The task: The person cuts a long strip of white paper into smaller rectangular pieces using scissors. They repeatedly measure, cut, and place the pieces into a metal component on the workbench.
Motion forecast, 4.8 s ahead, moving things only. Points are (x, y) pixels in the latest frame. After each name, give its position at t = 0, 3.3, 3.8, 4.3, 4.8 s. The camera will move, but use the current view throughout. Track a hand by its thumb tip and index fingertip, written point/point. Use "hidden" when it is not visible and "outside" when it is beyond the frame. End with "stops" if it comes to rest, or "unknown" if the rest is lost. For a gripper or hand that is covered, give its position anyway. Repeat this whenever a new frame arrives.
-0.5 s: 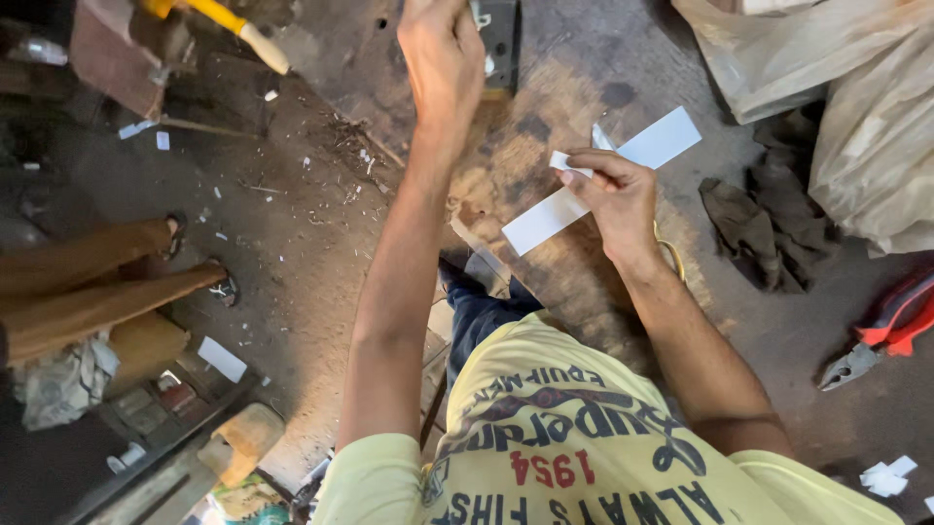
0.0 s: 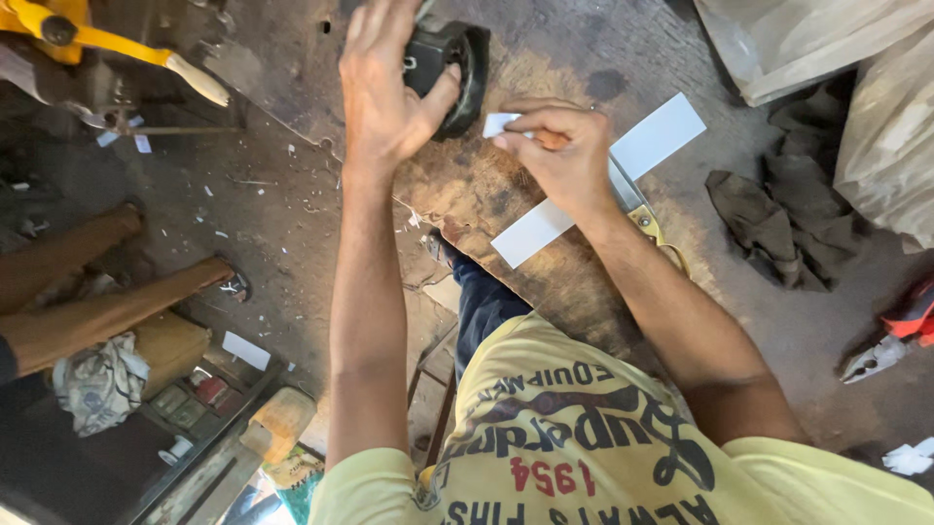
dark metal motor stator housing: (438, 79) hidden hidden (470, 58) (516, 111)
small white paper piece: (502, 125) (490, 88) (500, 107) (509, 124) (518, 140)
right hand: (504, 140)/(505, 125) (503, 88)/(489, 82) (502, 77)/(531, 84) (519, 119)/(539, 59) (550, 207)/(549, 182)

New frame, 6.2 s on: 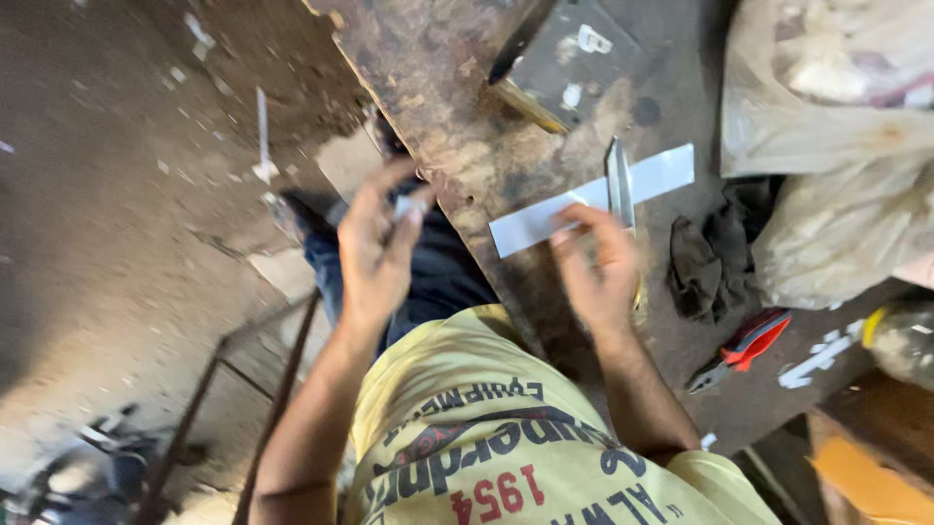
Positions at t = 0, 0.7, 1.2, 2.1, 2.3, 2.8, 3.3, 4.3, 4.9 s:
long white paper strip: (593, 198) (593, 198) (593, 198) (602, 177) (599, 181) (596, 174) (609, 183) (604, 186) (607, 190)
gold-handled scissors: (628, 226) (628, 226) (628, 226) (628, 226) (628, 226) (648, 201) (640, 201) (535, 276) (526, 268)
small white paper piece: (407, 207) (502, 291) (506, 276) (503, 218) (497, 220) (500, 221) (514, 231) stops
left hand: (416, 210)/(412, 163) (497, 294)/(495, 255) (502, 280)/(498, 257) (496, 215)/(480, 199) (494, 213)/(482, 203) (494, 214)/(484, 206) (508, 220)/(501, 213) (505, 222)/(499, 216) (508, 224)/(503, 221)
right hand: (555, 231)/(564, 204) (502, 301)/(516, 280) (514, 285)/(525, 267) (542, 257)/(555, 208) (552, 262)/(560, 218) (642, 261)/(654, 236) (661, 284)/(675, 257) (590, 333)/(554, 340) (551, 325)/(550, 337)

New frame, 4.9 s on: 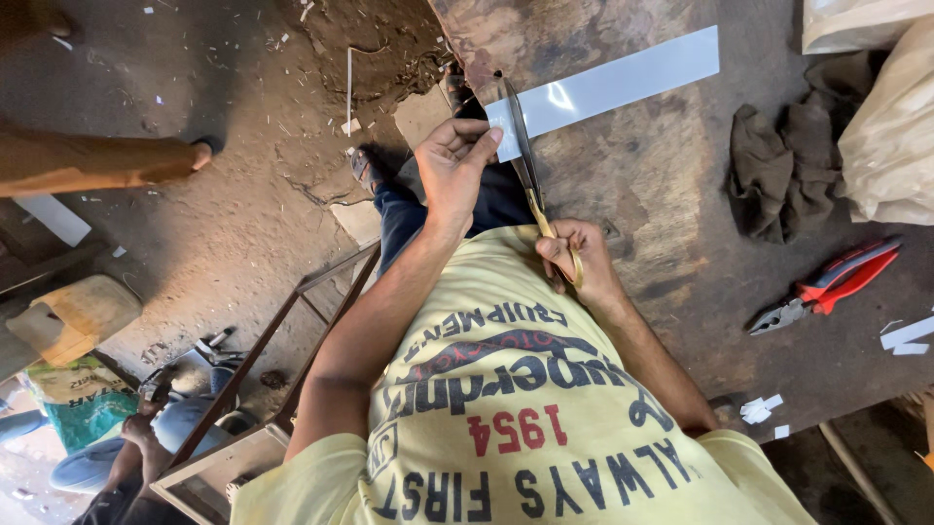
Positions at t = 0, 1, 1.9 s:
long white paper strip: (603, 88) (601, 90) (627, 80)
gold-handled scissors: (534, 197) (535, 196) (616, 174)
small white paper piece: (506, 146) (501, 131) (529, 156)
left hand: (496, 131)/(492, 129) (493, 120)/(489, 116) (521, 147)/(518, 119)
right hand: (539, 239)/(546, 260) (526, 247)/(548, 263) (607, 234)/(625, 203)

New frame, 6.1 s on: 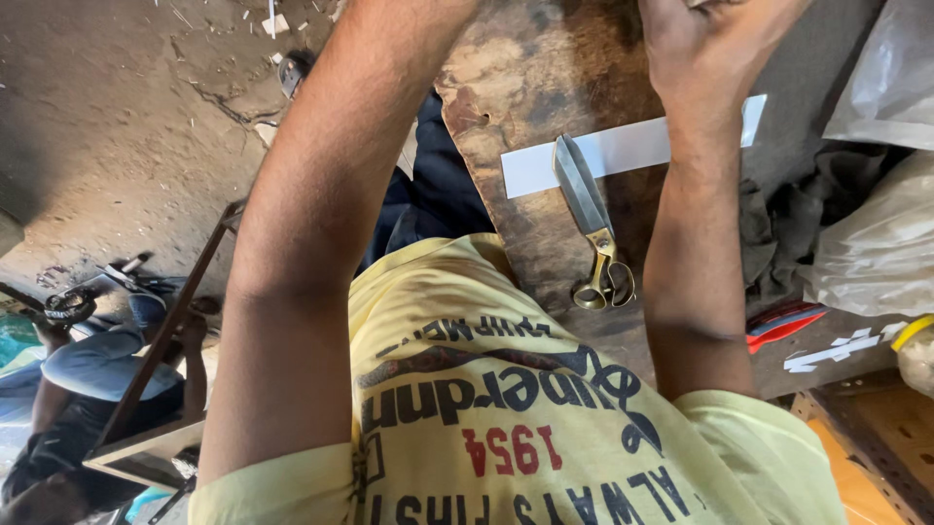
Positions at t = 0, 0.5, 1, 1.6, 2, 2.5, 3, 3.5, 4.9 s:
long white paper strip: (633, 146) (633, 146) (633, 146) (633, 146) (633, 146) (633, 146) (666, 126) (629, 131) (633, 165)
gold-handled scissors: (597, 233) (597, 233) (597, 233) (602, 242) (606, 249) (612, 259) (640, 253) (588, 279) (547, 279)
dark metal motor stator housing: hidden hidden (690, 12) (734, 54) (685, 46) (709, 24) stops
small white paper piece: hidden hidden hidden outside outside (433, 171) (548, 243) (499, 222) (528, 217)

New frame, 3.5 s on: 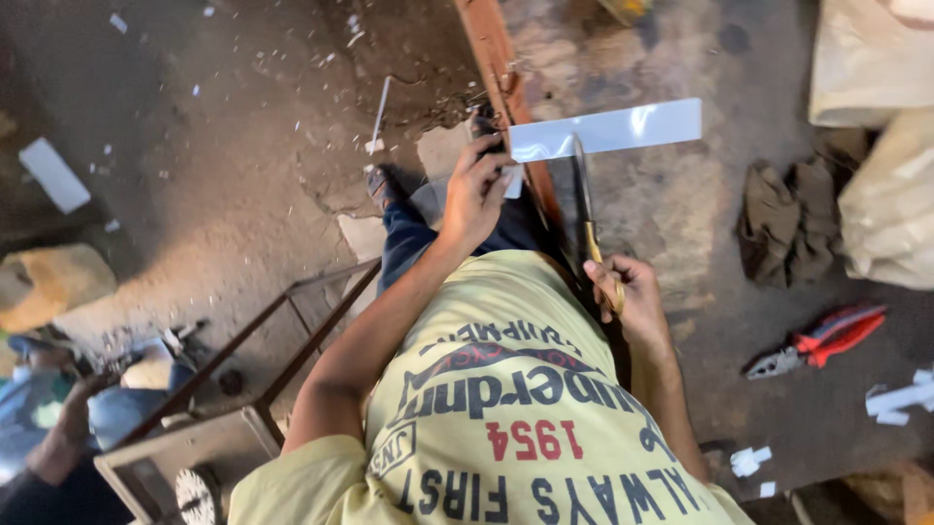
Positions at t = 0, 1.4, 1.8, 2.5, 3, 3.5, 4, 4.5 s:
long white paper strip: (606, 131) (609, 143) (611, 146) (610, 150) (616, 151) (634, 149) stops
gold-handled scissors: (590, 233) (555, 233) (553, 229) (554, 235) (555, 233) (641, 207) (624, 180) (624, 180)
small white paper piece: (512, 182) (532, 175) (534, 178) (532, 172) (536, 170) (558, 181) (590, 80) hidden
small white paper piece: hidden hidden hidden hidden hidden (576, 177) (623, 147) (604, 70)
left hand: (507, 178)/(513, 160) (527, 165)/(523, 162) (530, 169)/(525, 165) (528, 163)/(523, 156) (532, 163)/(527, 158) (555, 180)/(556, 155) (581, 100)/(594, 79) (622, 5)/outside
right hand: (590, 265)/(599, 288) (579, 272)/(558, 290) (553, 269)/(560, 290) (543, 274)/(559, 294) (543, 275)/(558, 295) (629, 251)/(645, 226) (627, 158)/(633, 144) (594, 83)/(604, 68)

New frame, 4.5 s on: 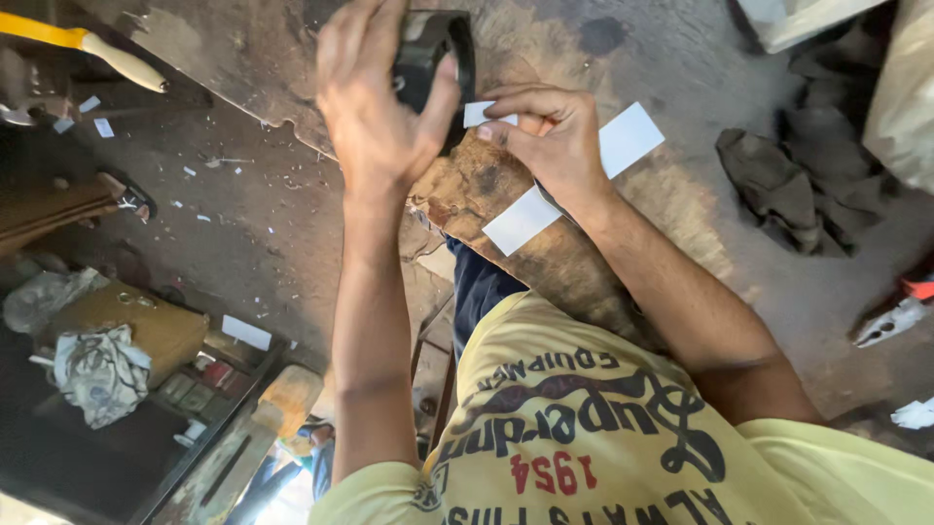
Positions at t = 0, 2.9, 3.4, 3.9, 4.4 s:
dark metal motor stator housing: (430, 73) (432, 97) (434, 74) (472, 55) (442, 66)
small white paper piece: (486, 114) (472, 92) (473, 64) hidden hidden
left hand: (444, 64)/outside (449, 95)/(409, 64) (449, 92)/(406, 43) (470, 36)/outside (405, 164)/(339, 89)
right hand: (484, 133)/(484, 112) (483, 123)/(478, 114) (486, 117)/(484, 109) (495, 110)/(489, 104) (529, 95)/(549, 65)

